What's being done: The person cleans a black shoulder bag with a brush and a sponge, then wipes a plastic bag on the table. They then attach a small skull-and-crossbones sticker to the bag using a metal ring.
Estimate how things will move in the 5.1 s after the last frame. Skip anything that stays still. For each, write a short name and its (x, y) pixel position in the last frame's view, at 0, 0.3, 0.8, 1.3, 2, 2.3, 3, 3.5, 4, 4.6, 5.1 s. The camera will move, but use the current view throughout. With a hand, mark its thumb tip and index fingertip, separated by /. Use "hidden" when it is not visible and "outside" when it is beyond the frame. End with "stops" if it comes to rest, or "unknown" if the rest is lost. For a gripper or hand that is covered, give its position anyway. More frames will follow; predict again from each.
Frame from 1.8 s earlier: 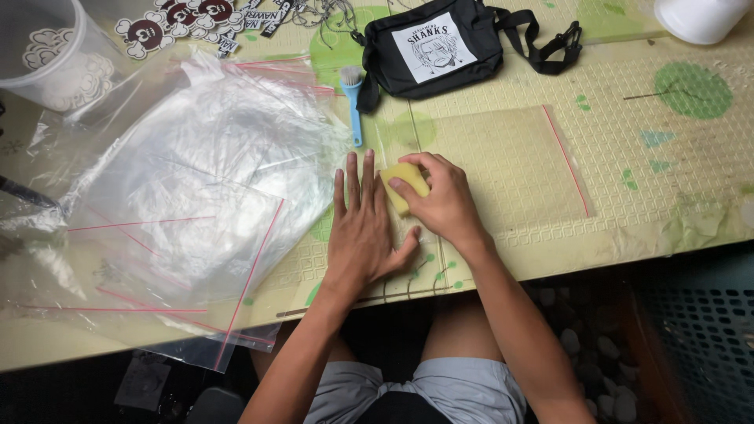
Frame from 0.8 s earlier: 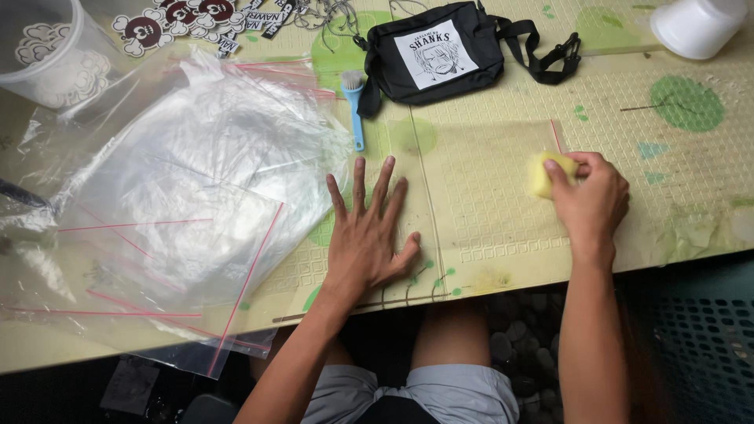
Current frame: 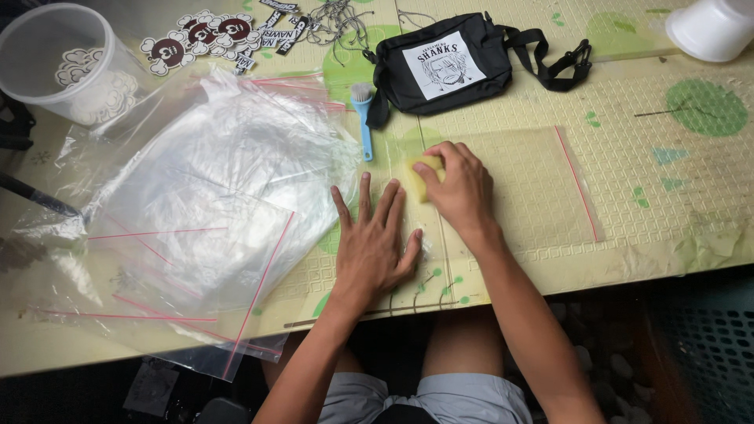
yellow sponge: (424, 177) (556, 163) (404, 166) (522, 127) (522, 121) (525, 122) (580, 106) (409, 152) (410, 156) (567, 153) (429, 156)
left hand: (420, 233)/(402, 191) (420, 233)/(402, 191) (418, 235)/(400, 191) (417, 235)/(401, 191) (400, 179)/(395, 138) (394, 153)/(385, 141) (384, 141)/(387, 133) (387, 150)/(391, 137) (388, 151)/(394, 140) stops
right hand: (421, 168)/(431, 158) (549, 153)/(562, 150) (400, 154)/(410, 145) (526, 116)/(539, 114) (506, 114)/(534, 105) (537, 107)/(540, 100) (593, 99)/(609, 96) (408, 150)/(414, 129) (408, 151)/(416, 135) (569, 145)/(577, 135) (437, 148)/(435, 141)

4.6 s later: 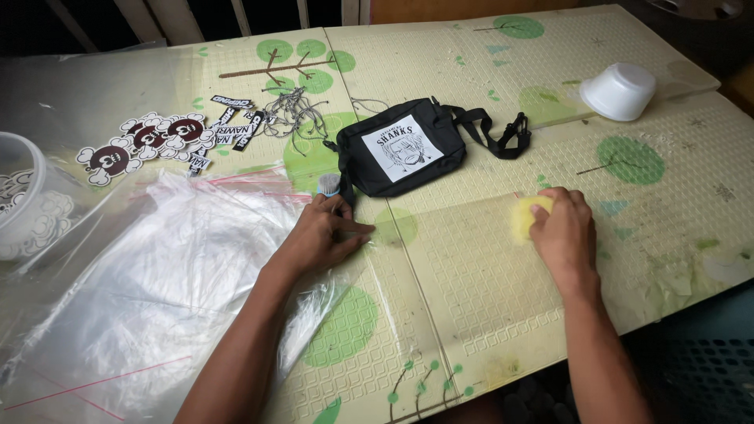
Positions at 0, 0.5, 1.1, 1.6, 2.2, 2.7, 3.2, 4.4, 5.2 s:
yellow sponge: (531, 218) (404, 239) (524, 215) (506, 211) (387, 268) (542, 245) (403, 310) (568, 297) hidden
left hand: (365, 239)/(372, 230) (362, 240)/(370, 227) (369, 240)/(373, 229) (364, 242)/(368, 238) (385, 288)/(364, 236) (387, 289)/(366, 240) (383, 302)/(366, 242) (387, 302)/(369, 241) (427, 199)/(427, 192)
right hand: (532, 211)/(537, 200) (411, 231)/(407, 222) (524, 207)/(524, 196) (514, 204)/(507, 197) (380, 259)/(380, 243) (542, 240)/(545, 234) (401, 299)/(401, 283) (570, 291)/(574, 285) (316, 406)/(310, 349)

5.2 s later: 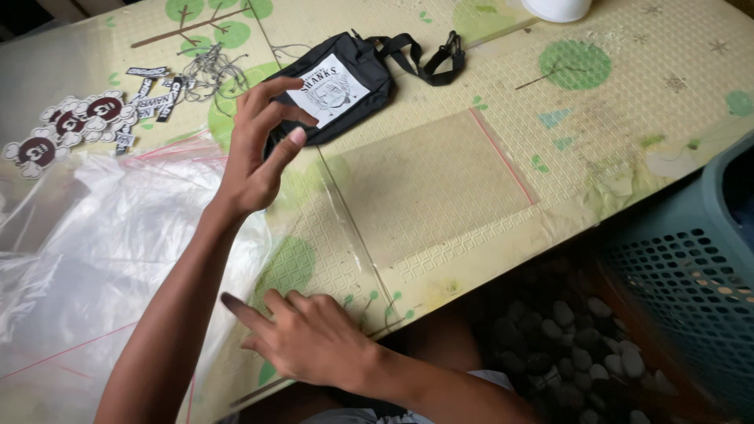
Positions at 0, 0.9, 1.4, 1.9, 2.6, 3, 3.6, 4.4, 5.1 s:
yellow sponge: hidden (407, 328) (521, 318) (543, 282) (499, 167) (356, 281) (333, 277) (458, 229) (312, 258)
clear zip bag with red seal: (426, 188) (426, 188) (423, 196) (441, 252) (395, 212) (390, 220) stops
left hand: (299, 133)/(314, 128) (389, 296)/(384, 238) (359, 268)/(374, 260) (306, 239)/(317, 236) (330, 215)/(311, 177) (337, 304)/(321, 277) (330, 309)/(313, 277) (332, 298)/(319, 274) (340, 297)/(310, 282)
right hand: (249, 342)/(235, 294) (368, 325)/(373, 304) (515, 280)/(543, 240) (532, 249)/(534, 222) (476, 140)/(501, 105) (343, 288)/(358, 231) (320, 283)/(323, 251) (453, 230)/(455, 213) (303, 259)/(301, 236)

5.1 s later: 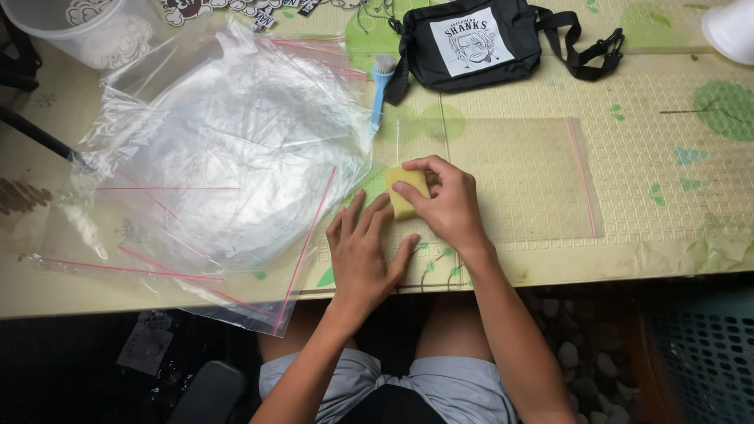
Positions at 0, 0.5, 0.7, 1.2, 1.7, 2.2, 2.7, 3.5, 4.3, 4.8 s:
yellow sponge: (406, 192) (421, 189) (426, 182) (426, 190) (625, 195) (418, 178) (526, 174) (446, 156) (420, 137) (587, 140)
left hand: (418, 238)/(394, 213) (415, 237)/(404, 208) (416, 238)/(403, 209) (417, 236)/(402, 211) (416, 241)/(401, 212) (403, 229)/(407, 196) (401, 230)/(405, 198) (419, 194)/(415, 166) (422, 194)/(420, 168) (425, 193)/(422, 167)
right hand: (399, 189)/(404, 167) (411, 183)/(418, 164) (417, 178)/(426, 158) (417, 183)/(428, 168) (617, 185)/(634, 176) (410, 174)/(421, 149) (520, 168)/(531, 154) (441, 150)/(449, 132) (417, 131)/(422, 116) (582, 134)/(594, 119)

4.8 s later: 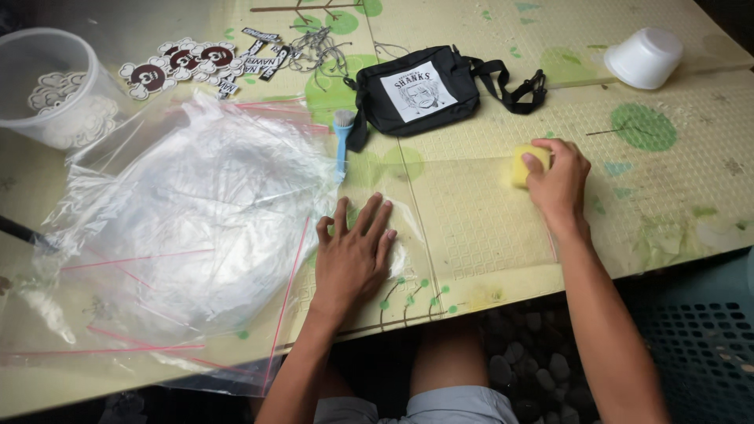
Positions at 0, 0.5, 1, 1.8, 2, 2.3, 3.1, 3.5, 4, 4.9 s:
yellow sponge: (530, 166) (575, 190) (581, 179) stops
clear zip bag with red seal: (471, 218) (471, 218) (471, 218) (431, 202) (434, 223) (426, 219) (286, 221) (275, 204) stops
left hand: (394, 231)/(389, 206) (395, 233)/(392, 204) (412, 257)/(401, 232) (332, 253)/(364, 223) (324, 278)/(357, 228) (314, 276)/(341, 236) (147, 241)/(148, 230) (165, 225)/(144, 182) (269, 76)/(259, 62) (233, 74)/(210, 59)
right hand: (525, 161)/(532, 148) (578, 184)/(586, 172) (525, 225)/(566, 203) (504, 240)/(512, 217) (509, 244)/(521, 216) (503, 242)/(507, 217) (347, 221)/(350, 216) (358, 161)/(369, 125) (300, 78)/(307, 64) (327, 19)/(327, 10)

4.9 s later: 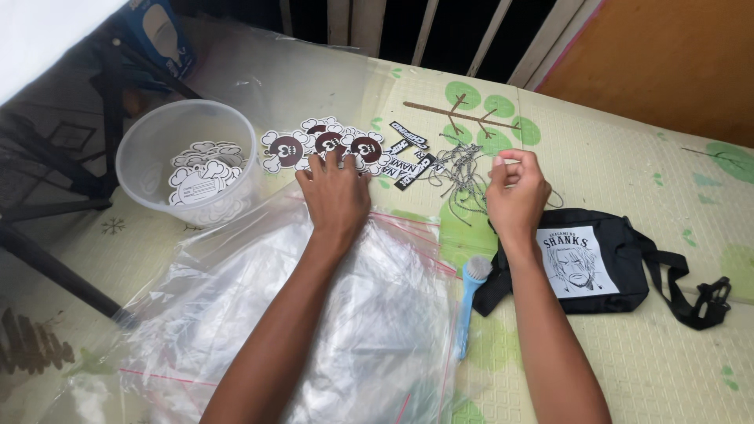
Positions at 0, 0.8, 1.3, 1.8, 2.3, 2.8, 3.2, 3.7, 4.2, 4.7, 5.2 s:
clear zip bag with red seal: (371, 347) (371, 347) (371, 347) (371, 347) (371, 347) (365, 381) outside outside outside hidden hidden
black shoulder bag with Shanks patch: (575, 261) (575, 261) (575, 261) (575, 261) (563, 260) (614, 304) (724, 368) (676, 423) outside (606, 414) outside
skull-and-crossbones tag: (365, 150) (377, 161) (400, 162) (432, 156) (585, 166) outside outside outside outside outside outside
thin grey string loop: hidden hidden (489, 147) (485, 162) (596, 221) outside outside outside hidden hidden hidden
left hand: (367, 179)/(351, 158) (371, 180)/(349, 164) (388, 172)/(386, 159) (407, 150)/(408, 148) (557, 153)/(541, 150) outside/(394, 417) outside outside outside outside outside
right hand: (498, 165)/(501, 156) (436, 184)/(430, 187) (494, 152)/(483, 146) (502, 151)/(488, 164) (544, 232)/(546, 209) (658, 270)/(680, 288) outside outside outside/(577, 401) (607, 380)/(636, 388) outside

